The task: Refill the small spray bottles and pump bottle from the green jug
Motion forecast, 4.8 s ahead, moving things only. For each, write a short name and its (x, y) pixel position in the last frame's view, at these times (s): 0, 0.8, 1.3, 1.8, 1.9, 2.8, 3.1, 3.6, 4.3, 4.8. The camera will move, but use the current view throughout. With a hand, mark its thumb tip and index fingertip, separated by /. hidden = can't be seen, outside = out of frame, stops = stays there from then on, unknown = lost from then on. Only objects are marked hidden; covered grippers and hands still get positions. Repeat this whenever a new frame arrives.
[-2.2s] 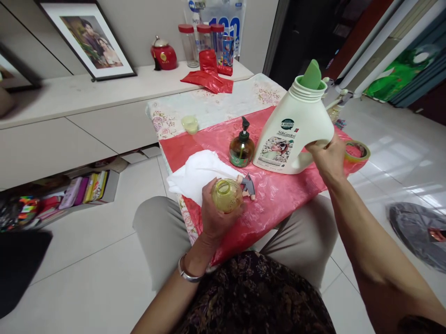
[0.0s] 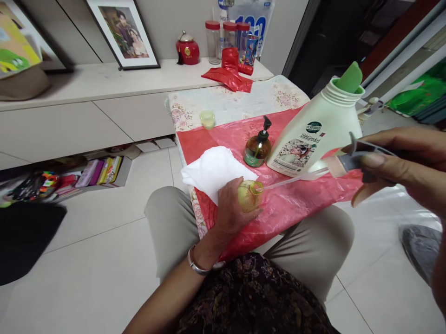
grey and pink trigger spray head: (359, 158) (271, 174) (263, 179) (259, 180) (259, 180) (268, 192) (270, 190) (263, 193) (258, 157) (258, 171)
left hand: (261, 208)/(243, 179) (262, 208)/(244, 178) (262, 207)/(243, 178) (261, 207)/(244, 179) (261, 207)/(244, 179) (259, 203)/(244, 178) (259, 203)/(243, 178) (264, 199)/(245, 179) (260, 205)/(244, 177) (262, 205)/(250, 176)
right hand: (359, 160)/(353, 143) (279, 176)/(277, 176) (271, 179)/(267, 181) (266, 181)/(264, 181) (266, 180)/(265, 180) (277, 187)/(262, 199) (282, 184)/(252, 195) (265, 184)/(254, 188) (256, 171)/(272, 167) (252, 184)/(258, 178)

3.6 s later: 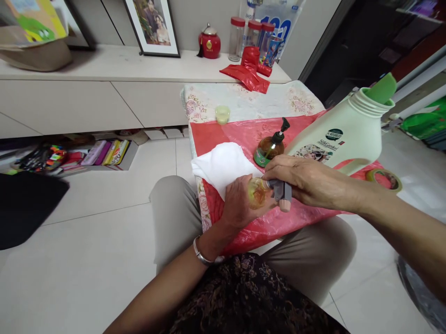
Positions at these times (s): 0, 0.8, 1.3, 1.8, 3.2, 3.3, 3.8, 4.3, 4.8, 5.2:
grey and pink trigger spray head: (281, 191) (281, 154) (276, 170) (278, 176) (274, 173) (272, 175) (279, 172) (279, 175) stops
right hand: (280, 184)/(267, 186) (274, 170)/(289, 168) (266, 182)/(272, 178) (267, 188)/(270, 179) (269, 189)/(271, 184) (269, 191)/(271, 182) (271, 188)/(273, 183) (266, 191)/(278, 188) (264, 189)/(273, 186) (272, 189)/(269, 185)

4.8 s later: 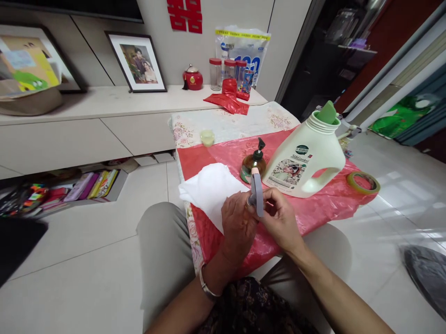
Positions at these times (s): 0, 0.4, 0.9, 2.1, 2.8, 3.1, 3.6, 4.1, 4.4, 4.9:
left hand: (255, 208)/(255, 196) (256, 209)/(254, 195) (251, 212)/(249, 196) (250, 211)/(249, 198) (251, 211)/(249, 200) (248, 204)/(253, 200) (241, 203)/(246, 202) (250, 206)/(248, 199) (249, 209)/(246, 198) (254, 220)/(248, 201)

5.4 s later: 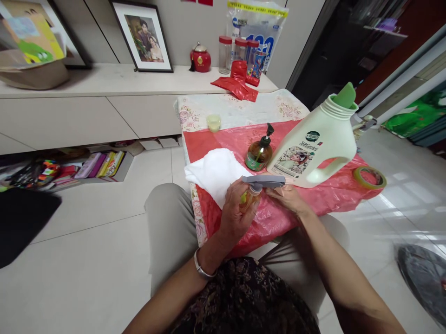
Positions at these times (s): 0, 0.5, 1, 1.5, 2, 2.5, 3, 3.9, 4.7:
small yellow spray bottle: (247, 198) (251, 196) (257, 197) (267, 195) (265, 200) (268, 203) (266, 204) (265, 200) (267, 192)
grey and pink trigger spray head: (263, 182) (260, 182) (275, 186) (295, 175) (307, 182) (310, 183) (305, 181) (309, 177) (293, 150)
left hand: (256, 202)/(253, 186) (260, 201)/(258, 186) (261, 208)/(255, 182) (269, 205)/(262, 179) (276, 214)/(266, 184) (274, 217)/(268, 186) (275, 216)/(266, 189) (276, 213)/(263, 187) (260, 187)/(269, 178)
right hand: (262, 191)/(261, 190) (265, 195)/(270, 186) (276, 193)/(286, 190) (284, 188)/(289, 184) (295, 197)/(291, 188) (294, 196)/(291, 188) (292, 201)/(292, 191) (293, 174)/(288, 183) (280, 197)/(266, 170)

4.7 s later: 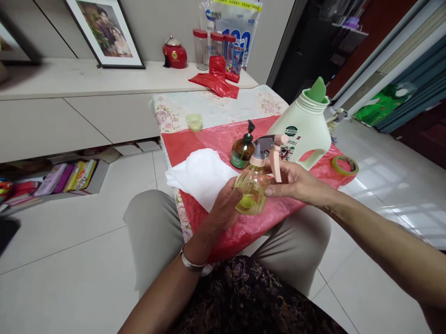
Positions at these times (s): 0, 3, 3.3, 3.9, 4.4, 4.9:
small yellow spray bottle: (251, 190) (332, 151) stops
grey and pink trigger spray head: (266, 148) (356, 137) stops
dark green pump bottle: (243, 151) (244, 150) (243, 147) (245, 155) (247, 181) (247, 183)
left hand: (243, 186)/(253, 176) (251, 163)/(236, 131) (250, 161)/(236, 126) (251, 170)/(240, 134) (255, 191)/(243, 167) (255, 193)/(242, 171)
right hand: (263, 194)/(248, 168) (308, 195)/(313, 185) (290, 195)/(291, 188) (288, 194)/(288, 189) (270, 182)/(271, 172) (245, 176)/(256, 175)

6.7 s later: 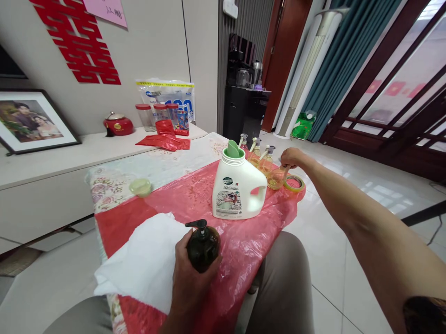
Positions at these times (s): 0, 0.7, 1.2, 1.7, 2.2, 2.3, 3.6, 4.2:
dark green pump bottle: (203, 248) (204, 247) (204, 250) (205, 252) (206, 250) (206, 249) (100, 276) (116, 265)
white cloth: (145, 260) (145, 260) (145, 260) (145, 260) (145, 260) (145, 260) (164, 253) (181, 257)
left hand: (214, 253)/(191, 232) (215, 254)/(192, 231) (222, 260)/(197, 231) (224, 259)/(198, 231) (223, 258)/(197, 232) (224, 260)/(196, 232) (134, 276)/(70, 263) (151, 266)/(93, 248)
right hand: (274, 159)/(278, 156) (284, 143)/(286, 146) (205, 245)/(207, 217) (200, 248)/(202, 204) (199, 246)/(206, 202) (200, 243)/(206, 200) (188, 241)/(186, 246) (203, 273)/(196, 254)

